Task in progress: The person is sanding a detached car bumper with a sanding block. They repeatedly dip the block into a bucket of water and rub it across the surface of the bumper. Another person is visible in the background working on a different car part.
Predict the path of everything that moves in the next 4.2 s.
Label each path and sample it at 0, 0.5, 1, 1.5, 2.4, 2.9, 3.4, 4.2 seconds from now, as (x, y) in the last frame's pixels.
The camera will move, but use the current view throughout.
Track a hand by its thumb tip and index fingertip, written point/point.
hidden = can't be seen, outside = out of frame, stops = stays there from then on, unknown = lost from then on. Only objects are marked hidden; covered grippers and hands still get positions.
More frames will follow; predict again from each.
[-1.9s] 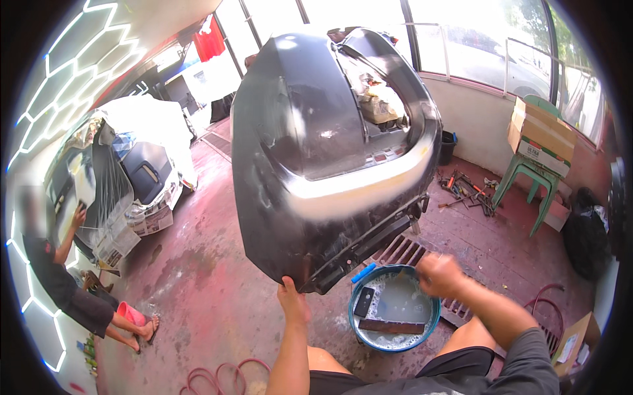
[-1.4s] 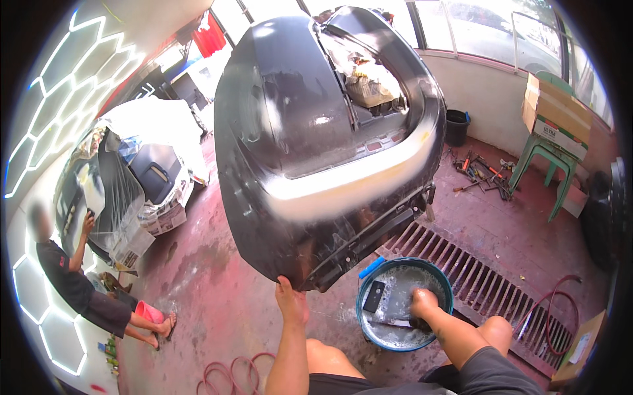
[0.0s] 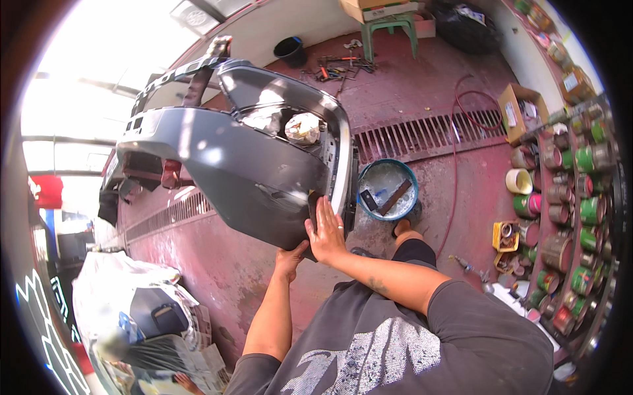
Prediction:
black sanding block: (315, 207) (312, 177) (316, 191) (325, 192) (344, 141) (408, 154) (346, 152) (348, 157)
left hand: (307, 242)/(297, 236) (301, 244)/(292, 238) (298, 246)/(291, 239) (301, 247)/(294, 241) (305, 245)/(299, 239) (314, 237)/(305, 233) (301, 242)/(295, 241) (293, 247)/(292, 242)
right hand: (307, 218)/(322, 194) (302, 195)/(320, 174) (307, 204)/(323, 183) (314, 201)/(326, 182) (337, 147)/(338, 141) (403, 154)/(409, 152) (360, 160)/(339, 154) (355, 169)/(339, 160)

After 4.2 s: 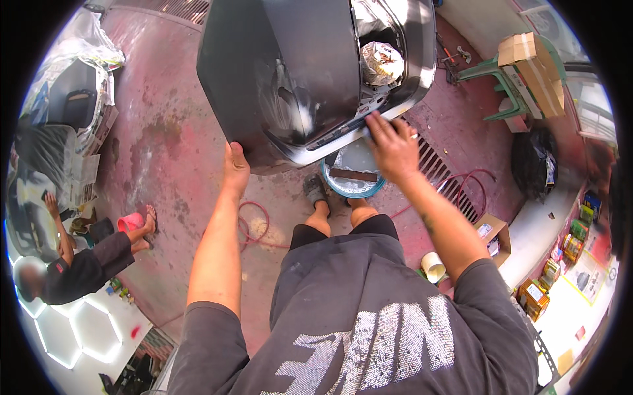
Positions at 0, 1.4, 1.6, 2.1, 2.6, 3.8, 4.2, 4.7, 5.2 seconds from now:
black sanding block: (376, 126) (341, 154) (313, 167) (309, 172) (295, 169) (293, 173) (336, 166) (360, 133) (405, 108)
right hand: (368, 140)/(367, 119) (340, 174)/(332, 148) (325, 183)/(315, 157) (314, 186)/(303, 161) (304, 178)/(291, 161) (297, 184)/(282, 165) (335, 181)/(329, 160) (363, 151)/(357, 126) (412, 120)/(398, 99)

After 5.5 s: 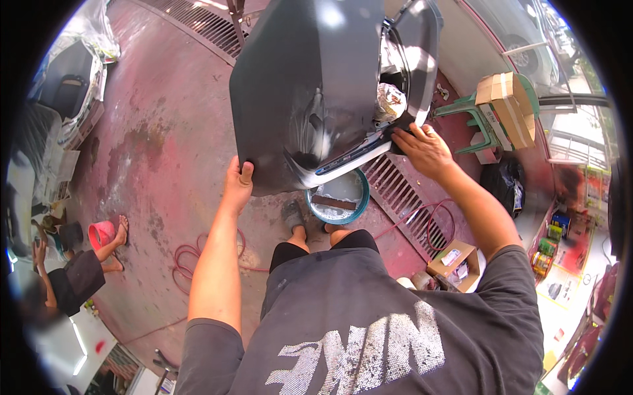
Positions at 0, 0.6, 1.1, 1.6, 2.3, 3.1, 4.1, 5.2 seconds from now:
black sanding block: (401, 140) (422, 143) (396, 282) (437, 267) (434, 244) (327, 17) (404, 152) (385, 197)
left hand: (248, 163)/(253, 152) (247, 160)/(248, 151) (229, 158)/(227, 156) (251, 36)/(240, 41) (344, 112)/(321, 50) (266, 74)/(229, 77) (266, 87)/(232, 87) (208, 95)/(194, 95)
right hand: (409, 150)/(397, 133) (429, 156)/(423, 133) (393, 283)/(393, 285) (435, 268)/(445, 269) (437, 238)/(442, 241) (316, 42)/(326, 3) (420, 156)/(406, 133) (395, 195)/(390, 185)

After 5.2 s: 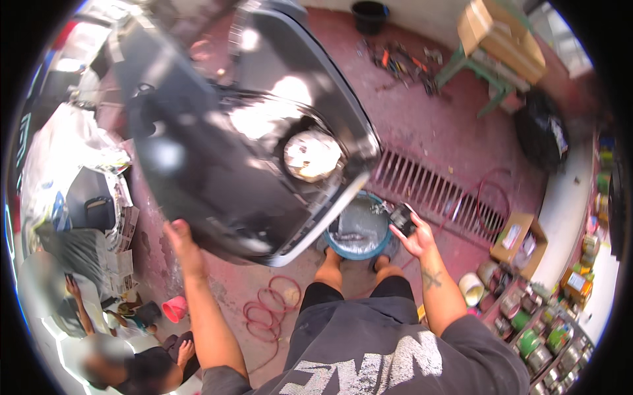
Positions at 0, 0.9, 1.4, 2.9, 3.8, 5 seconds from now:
black sanding block: (403, 219) (196, 111) (162, 93) (198, 172) (169, 135) (188, 126)
left hand: (171, 223)/(172, 213) (208, 196)/(193, 194) (201, 198)/(191, 196) (204, 194)/(192, 193) (202, 197)/(190, 195) (198, 200)/(188, 197)
right hand: (412, 213)/(405, 203) (199, 149)/(186, 103) (176, 130)/(160, 92) (217, 205)/(188, 177) (184, 173)/(159, 141) (190, 164)/(173, 121)

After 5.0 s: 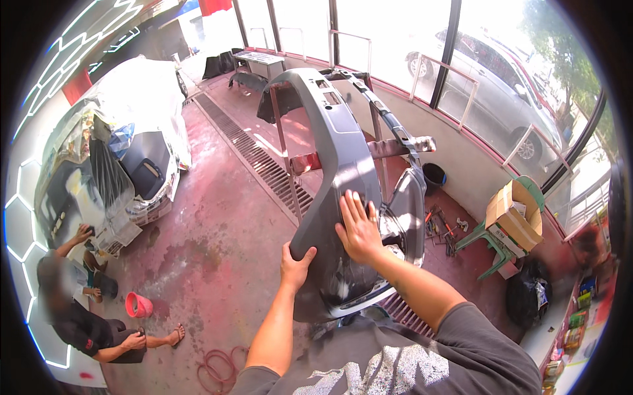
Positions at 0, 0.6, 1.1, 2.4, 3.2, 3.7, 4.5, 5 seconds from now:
black sanding block: (352, 206) (345, 193) (343, 201) (358, 242) (344, 233) (341, 204) (442, 282) (448, 334)
left hand: (315, 248)/(294, 241) (317, 249)/(296, 242) (315, 248)/(296, 241) (314, 247)/(295, 241) (313, 249)/(295, 242) (313, 248)/(295, 241) (357, 263)/(343, 225) (331, 342)/(317, 325)
right hand: (338, 225)/(345, 197) (335, 213)/(340, 185) (334, 221)/(337, 194) (347, 261)/(353, 235) (338, 256)/(339, 227) (332, 229)/(337, 199) (453, 281)/(446, 273) (452, 325)/(450, 328)

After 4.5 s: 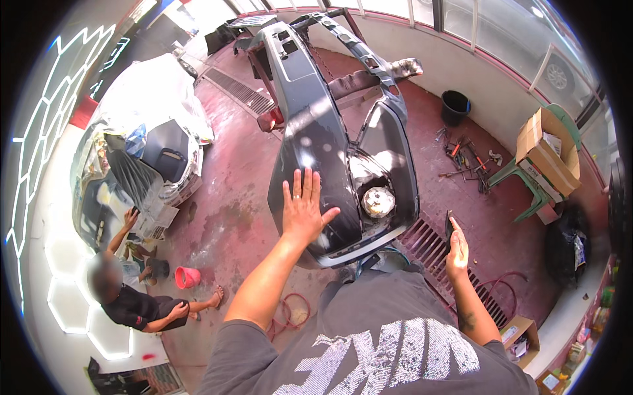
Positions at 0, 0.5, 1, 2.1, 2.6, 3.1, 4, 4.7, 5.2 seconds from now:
black sanding block: (450, 229) (472, 286) (464, 290) (374, 265) hidden hidden hidden hidden hidden
left hand: (338, 211)/(314, 173) (326, 293)/(312, 276) (303, 338)/(297, 335) outside/(301, 394) outside outside outside outside outside
right hand: (456, 231)/(452, 219) (476, 277)/(475, 280) (469, 282)/(470, 287) (411, 297)/(414, 288) (406, 295)/(414, 291) (303, 317)/(306, 311) (215, 380)/(216, 379) outside outside

